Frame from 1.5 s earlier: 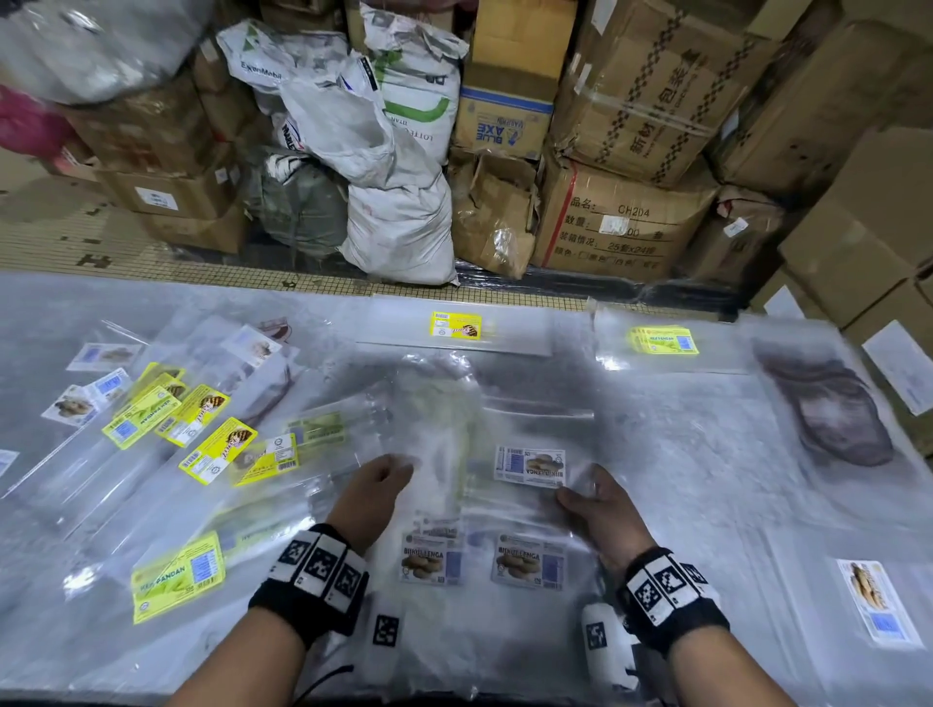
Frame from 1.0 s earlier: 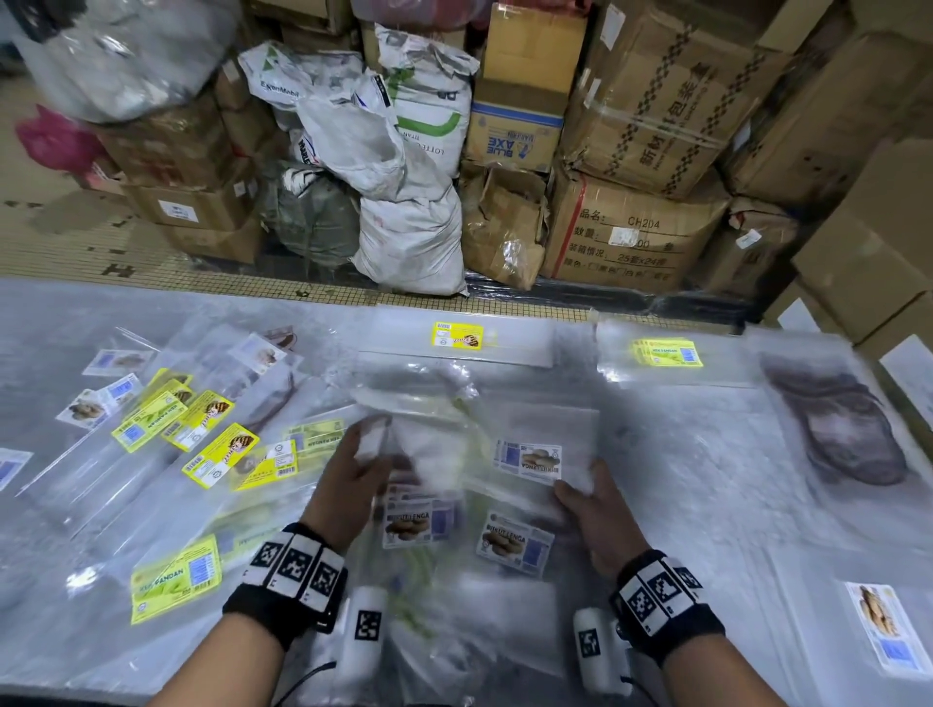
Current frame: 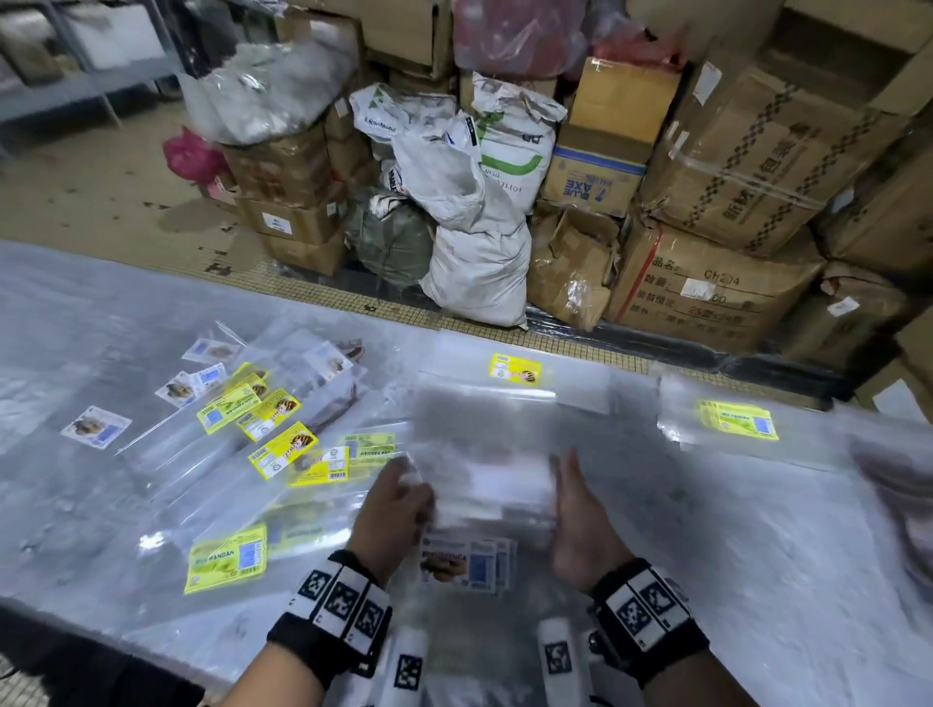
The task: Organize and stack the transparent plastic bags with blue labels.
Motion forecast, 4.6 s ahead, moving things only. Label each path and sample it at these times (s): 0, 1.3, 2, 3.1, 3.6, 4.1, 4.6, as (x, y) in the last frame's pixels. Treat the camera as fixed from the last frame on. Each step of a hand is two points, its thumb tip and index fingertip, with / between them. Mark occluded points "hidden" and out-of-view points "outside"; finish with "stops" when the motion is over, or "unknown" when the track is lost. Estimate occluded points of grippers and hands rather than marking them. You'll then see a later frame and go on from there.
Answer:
stack of clear bags with blue labels: (478, 510) (266, 471) (259, 466) (248, 466) (232, 484) (247, 477) (235, 450)
clear bag with blue biscuit label: (96, 430) (58, 401) (101, 383) (7, 375) (147, 381) hidden hidden
left hand: (425, 498)/(420, 492) (160, 398)/(147, 371) (172, 389)/(162, 383) (83, 352)/(101, 316) (180, 416)/(207, 384) (209, 446)/(228, 409) (196, 429)/(218, 397)
right hand: (549, 445)/(510, 454) (289, 462)/(302, 432) (281, 452)/(292, 426) (266, 452)/(277, 425) (286, 450)/(297, 416) (304, 399)/(325, 423) (261, 426)/(281, 389)

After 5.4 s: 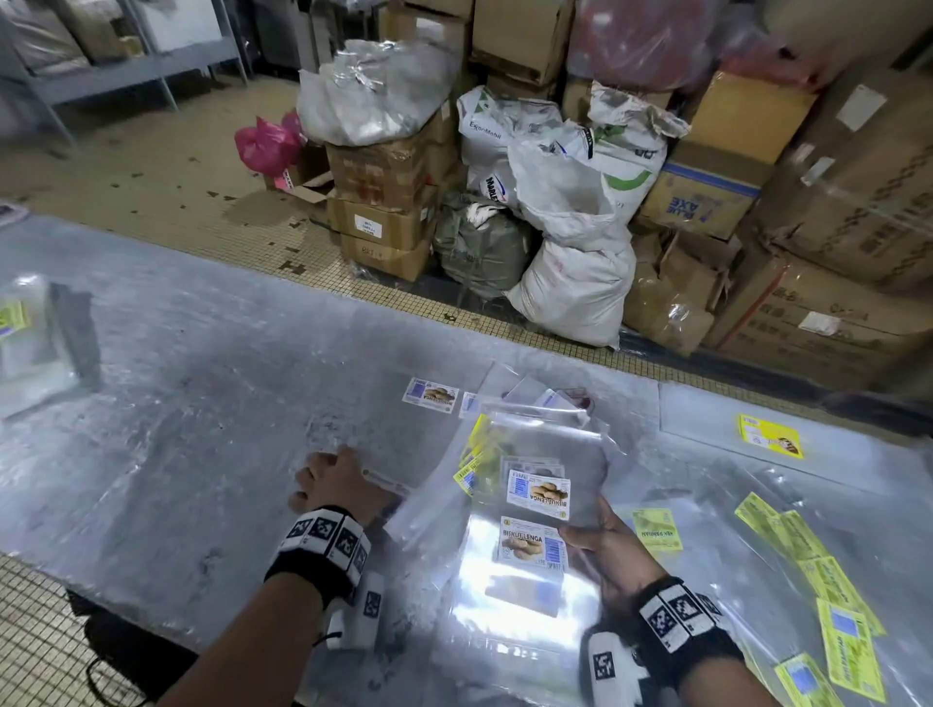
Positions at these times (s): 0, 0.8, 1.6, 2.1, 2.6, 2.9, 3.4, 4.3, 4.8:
stack of clear bags with blue labels: (531, 551) (531, 552) (533, 553) (538, 552) (539, 539) stops
clear bag with blue biscuit label: (372, 488) (393, 493) (523, 545) hidden hidden hidden hidden hidden hidden
clear bag with blue biscuit label: (430, 398) (430, 398) (430, 398) (430, 398) (430, 398) (429, 400) (416, 406) (385, 406) (373, 419)
clear bag with blue biscuit label: hidden hidden hidden hidden hidden hidden hidden (400, 438) (402, 464)
left hand: (389, 508)/(357, 461) (378, 461)/(396, 454) (481, 521)/(467, 471) (505, 534)/(481, 474) (416, 412)/(409, 394) (419, 427)/(392, 400) (398, 429)/(403, 431) (353, 428)/(352, 415) (364, 479)/(353, 426)
right hand: (555, 540)/(552, 491) (551, 533)/(551, 490) (560, 539)/(565, 483) (579, 487)/(567, 481) (555, 533)/(577, 486) (555, 531)/(567, 484) (558, 538)/(561, 488) (552, 536)/(557, 490) (557, 538)/(554, 493)

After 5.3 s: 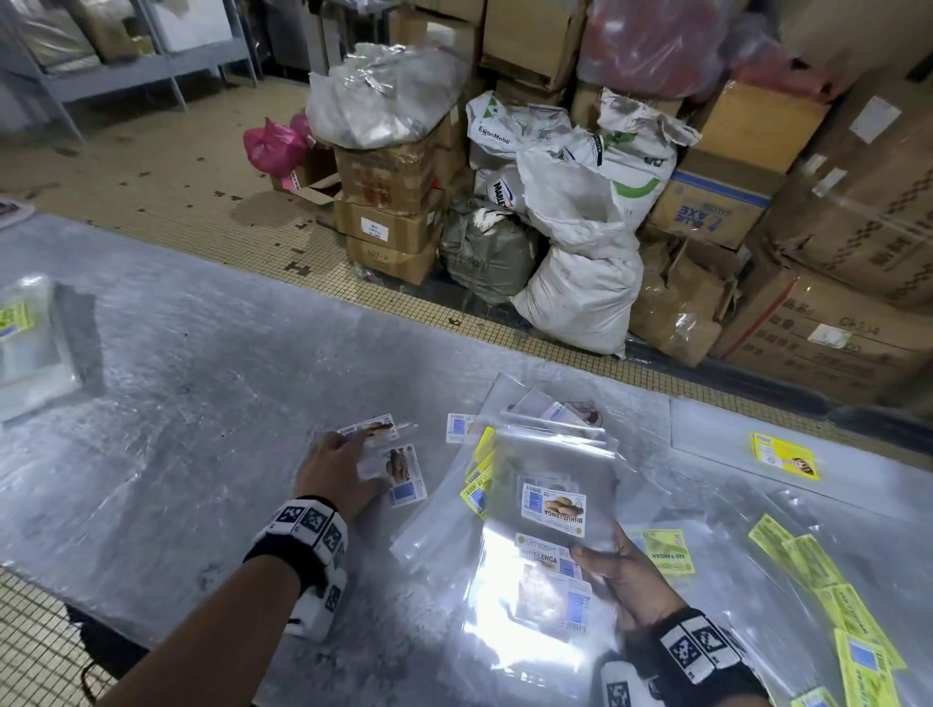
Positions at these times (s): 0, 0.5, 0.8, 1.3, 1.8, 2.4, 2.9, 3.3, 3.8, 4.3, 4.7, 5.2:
stack of clear bags with blue labels: (545, 561) (546, 559) (547, 563) (543, 564) (543, 566) (544, 562) (544, 562) (547, 584) (550, 562) (548, 534) (560, 555) (567, 553)
clear bag with blue biscuit label: (369, 434) (362, 438) (362, 438) (362, 438) (400, 441) (379, 442) (406, 402) (547, 472) hidden hidden hidden hidden
clear bag with blue biscuit label: (404, 475) (331, 470) (367, 490) (384, 491) (392, 500) (376, 524) (403, 441) (527, 571) hidden hidden hidden hidden
left hand: (384, 477)/(367, 430) (302, 470)/(272, 444) (340, 495)/(319, 486) (365, 481)/(314, 466) (381, 464)/(369, 474) (347, 472)/(352, 465) (392, 364)/(403, 334) (488, 497)/(496, 460) (502, 530)/(487, 502) (507, 510)/(509, 484) (452, 451)/(424, 434) (433, 464)/(427, 429)
right hand: (559, 559)/(568, 505) (566, 557)/(566, 508) (564, 560)/(562, 510) (566, 563)/(559, 514) (564, 561)/(558, 513) (567, 562)/(560, 509) (563, 564)/(560, 507) (566, 564)/(579, 501) (627, 491)/(586, 486) (573, 519)/(574, 478) (586, 546)/(584, 502) (589, 554)/(584, 513)

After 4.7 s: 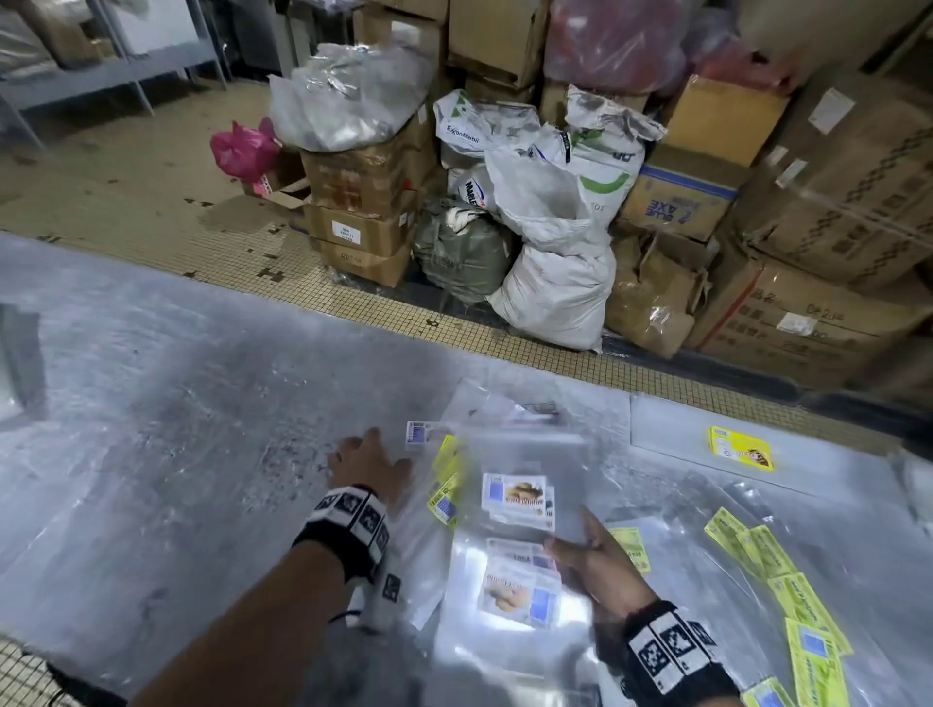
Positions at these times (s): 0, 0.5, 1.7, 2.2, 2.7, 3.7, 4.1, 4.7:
stack of clear bags with blue labels: (515, 561) (522, 558) (521, 560) (518, 560) (516, 576) (520, 584) (526, 594) (540, 570)
clear bag with blue biscuit label: hidden hidden (350, 468) (333, 459) (515, 517) (535, 583) (517, 570) (546, 592)
clear bag with blue biscuit label: (423, 437) (429, 438) (345, 422) (352, 433) stops
left hand: (409, 460)/(382, 444) (391, 473)/(386, 438) (293, 459)/(289, 442) (278, 467)/(275, 464) (483, 562)/(531, 551) (514, 609)/(540, 546) (566, 679)/(539, 580) (545, 511)/(524, 440)
right hand: (539, 552)/(539, 506) (544, 559)/(540, 517) (541, 562)/(538, 519) (534, 561)/(537, 521) (537, 573)/(535, 532) (541, 565)/(540, 520) stops

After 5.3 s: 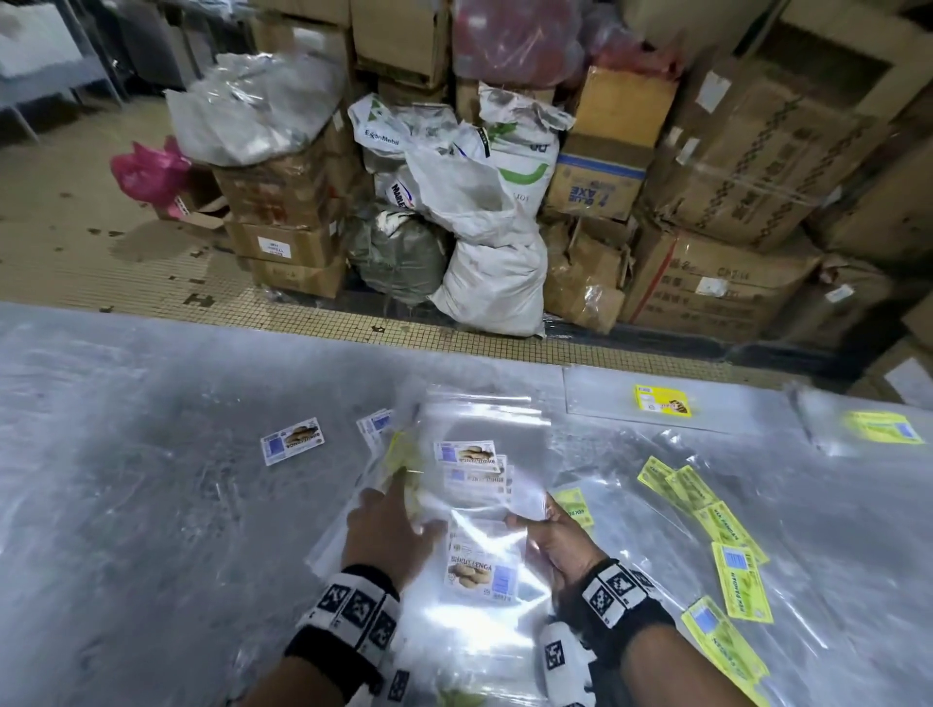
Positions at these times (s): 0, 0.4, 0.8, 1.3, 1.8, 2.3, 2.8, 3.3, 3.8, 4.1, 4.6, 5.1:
stack of clear bags with blue labels: (478, 539) (475, 522) (470, 523) (462, 530) (463, 532) (464, 532) (459, 532) (464, 531) (467, 542) (464, 544) (459, 559) (455, 577)
clear bag with blue biscuit label: (292, 443) (292, 443) (292, 443) (292, 443) (303, 452) (297, 468) (303, 472) (310, 377) (333, 513) (327, 518) (478, 471) (460, 492)
left hand: (442, 514)/(417, 473) (462, 542)/(436, 463) (461, 530)/(422, 450) (314, 495)/(249, 471) (279, 475)/(265, 489) (275, 496)/(273, 483) (272, 492)/(275, 459) (270, 385)/(265, 342) (298, 521)/(300, 490) (286, 540)/(303, 475) (389, 473)/(437, 403) (395, 447)/(421, 424)
right hand: (494, 537)/(505, 485) (493, 500)/(487, 481) (495, 507)/(503, 464) (490, 534)/(481, 496) (491, 530)/(487, 499) (489, 530)/(487, 495) (483, 523)/(482, 478) (488, 534)/(484, 491) stops

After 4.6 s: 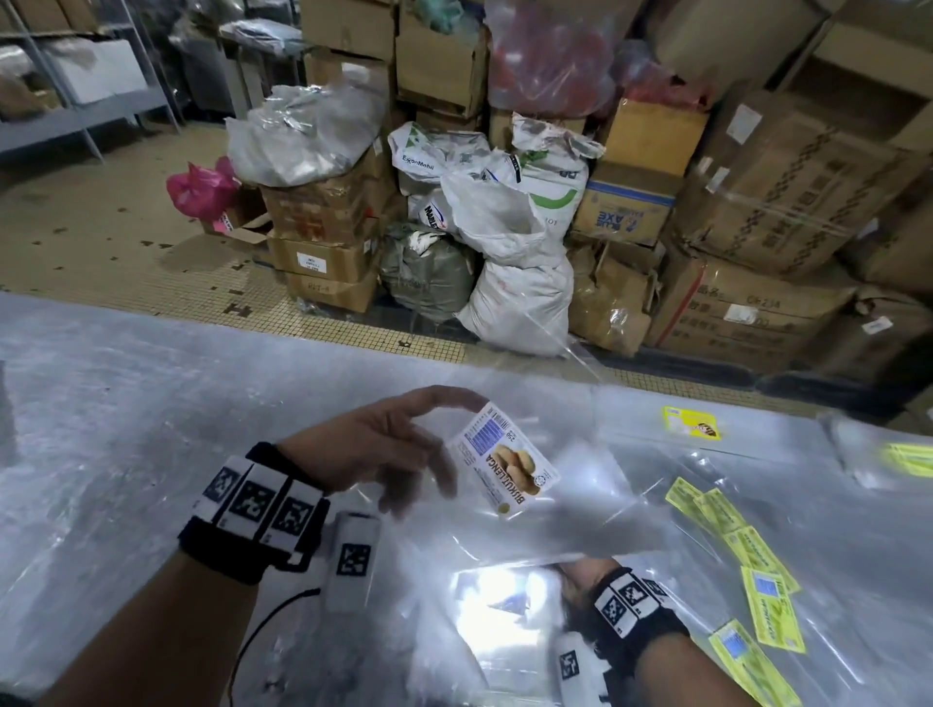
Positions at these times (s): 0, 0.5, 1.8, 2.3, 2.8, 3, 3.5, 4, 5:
stack of clear bags with blue labels: (489, 565) (485, 581) (490, 561) (501, 551) (509, 565) (520, 571) (587, 581) outside outside
clear bag with blue biscuit label: (518, 474) (491, 500) hidden hidden hidden hidden hidden hidden hidden
left hand: (436, 470)/(483, 408) (430, 453)/(455, 433) (443, 523)/(445, 498) (470, 493)/(466, 501) (485, 501)/(459, 469) (496, 514)/(475, 467) (562, 522)/(548, 446) (931, 647)/outside outside

